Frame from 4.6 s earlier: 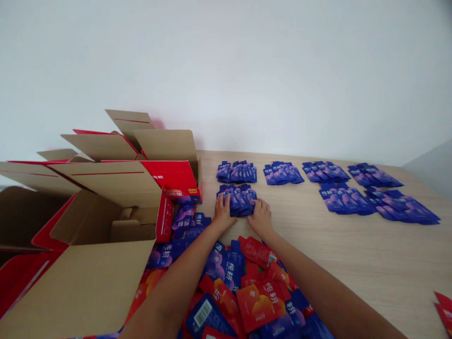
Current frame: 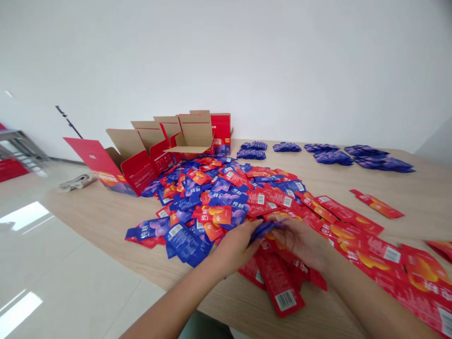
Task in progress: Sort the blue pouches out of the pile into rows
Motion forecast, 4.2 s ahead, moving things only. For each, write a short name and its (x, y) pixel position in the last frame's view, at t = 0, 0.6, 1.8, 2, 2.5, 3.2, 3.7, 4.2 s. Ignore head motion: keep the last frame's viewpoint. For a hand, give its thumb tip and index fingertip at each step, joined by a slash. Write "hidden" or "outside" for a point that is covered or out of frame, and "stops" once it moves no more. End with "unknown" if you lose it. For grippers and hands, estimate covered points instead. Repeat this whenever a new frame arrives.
stack of blue pouches: (266, 230) (300, 237) (240, 194) (237, 195) (240, 196) (244, 197) (246, 199) (261, 210)
bunch of red pouches: (272, 200) (272, 200) (269, 200) (274, 199) (319, 212) (391, 226) (389, 222) (389, 222)
left hand: (260, 241)/(265, 220) (305, 249)/(305, 232) (252, 199)/(250, 195) (248, 200)/(242, 195) (252, 202)/(248, 197) (256, 204)/(253, 199) (251, 197)/(258, 197) (264, 207)/(271, 210)
right hand: (277, 219)/(272, 219) (292, 217)/(292, 212) (276, 210)/(271, 203) (252, 205)/(247, 194) (290, 213)/(286, 202) (394, 233)/(373, 214) outside/(436, 263) (296, 236)/(288, 223)

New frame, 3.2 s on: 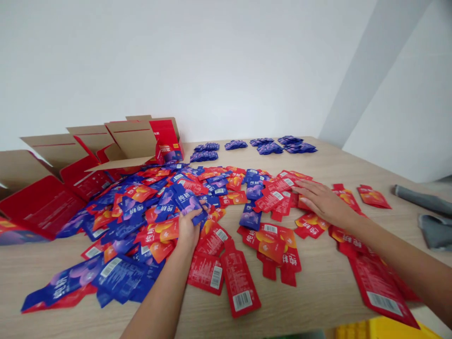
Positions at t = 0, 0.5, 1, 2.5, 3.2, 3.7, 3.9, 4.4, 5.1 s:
stack of blue pouches: (189, 205) (194, 206) (209, 214) (214, 222) (238, 236) (213, 219) (214, 219) (214, 217) (223, 219)
blue pouch: (250, 218) (250, 218) (241, 215) (210, 230) (235, 236) (209, 219) (210, 220) (209, 218) hidden
blue pouch: (254, 189) (254, 189) (254, 189) (254, 189) (254, 189) (254, 189) (254, 189) (251, 189) (224, 214)
left hand: (202, 209)/(199, 205) (199, 204)/(204, 202) (213, 209)/(219, 210) (221, 218)/(227, 214) (242, 262)/(250, 241) (218, 222)/(223, 216) (220, 222)/(224, 216) (221, 215)/(222, 212) (231, 224)/(230, 210)
right hand: (304, 202)/(292, 191) (339, 235)/(328, 215) (245, 227)/(238, 217) (224, 234)/(213, 232) (245, 200)/(243, 216) (259, 206)/(257, 204) (258, 193)/(260, 192) (253, 186)/(255, 180) (234, 210)/(235, 210)

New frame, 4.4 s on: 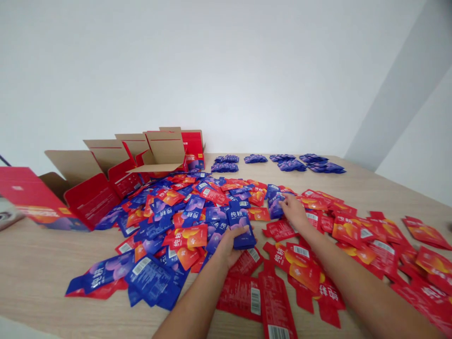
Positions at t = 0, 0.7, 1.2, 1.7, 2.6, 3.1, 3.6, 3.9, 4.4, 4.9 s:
stack of blue pouches: (241, 229) (252, 232) (264, 245) (266, 250) (248, 237) (247, 236) (248, 234) (248, 233) (252, 237) (263, 257)
blue pouch: (276, 204) (256, 226) (269, 243) (271, 248) (252, 236) (250, 235) (251, 233) hidden hidden hidden
blue pouch: hidden (297, 216) (297, 216) (292, 216) (286, 216) (284, 213) (278, 214) (255, 230) (257, 237) (266, 255)
left hand: (248, 228)/(248, 225) (262, 238)/(258, 224) (262, 262)/(272, 245) (260, 264)/(275, 250) (249, 241)/(257, 238) (248, 237)/(254, 235) (251, 227)/(250, 227) (251, 226)/(251, 227) (253, 235)/(257, 235) (263, 256)/(280, 249)
right hand: (279, 201)/(280, 196) (264, 224)/(264, 225) (266, 218)/(262, 222) (287, 207)/(275, 219) (287, 224)/(284, 212) (287, 219)/(280, 215) (280, 211)/(282, 221) (258, 231)/(260, 238) (260, 230)/(262, 218) (266, 218)/(261, 230)

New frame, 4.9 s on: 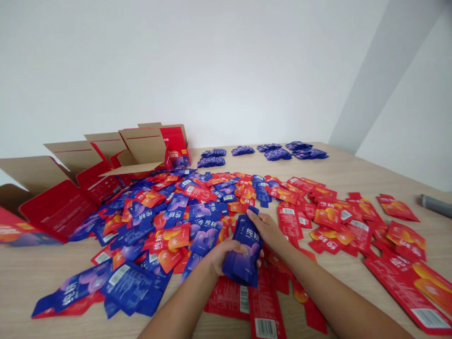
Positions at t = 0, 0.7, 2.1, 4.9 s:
stack of blue pouches: (244, 250) (224, 232) (226, 233) (237, 241)
blue pouch: (262, 194) (259, 190) (252, 191) (242, 234)
left hand: (244, 250)/(261, 241) (220, 216)/(229, 214) (221, 214)/(233, 216) (240, 230)/(244, 230)
right hand: (247, 211)/(244, 223) (263, 199)/(263, 194) (256, 202)/(253, 196) (240, 208)/(236, 207)

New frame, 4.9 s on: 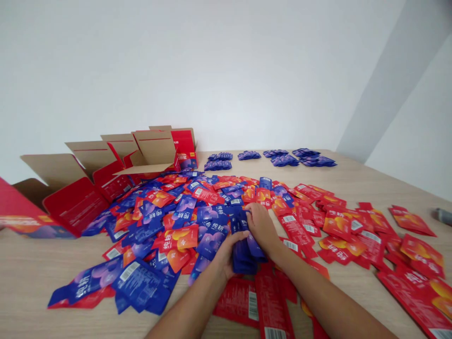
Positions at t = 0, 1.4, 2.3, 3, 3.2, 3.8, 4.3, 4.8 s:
stack of blue pouches: (244, 245) (238, 241) (239, 240) (239, 240) (239, 240) (238, 238) (243, 237) (304, 256)
blue pouch: (251, 237) (241, 233) (241, 231) hidden hidden hidden hidden hidden
blue pouch: (283, 195) (283, 197) (262, 199) (250, 206) (258, 191) (238, 226) (244, 226) hidden
left hand: (248, 233)/(252, 235) (234, 224)/(242, 222) (234, 222)/(242, 222) (234, 222)/(242, 222) (233, 222)/(240, 222) (236, 224)/(242, 223) (250, 232)/(250, 226) (319, 256)/(299, 232)
right hand: (248, 212)/(244, 210) (294, 198)/(291, 197) (259, 208)/(252, 208) (256, 200)/(260, 201) (266, 192)/(269, 186) (251, 221)/(249, 225) (249, 226)/(250, 220) (315, 280)/(296, 234)

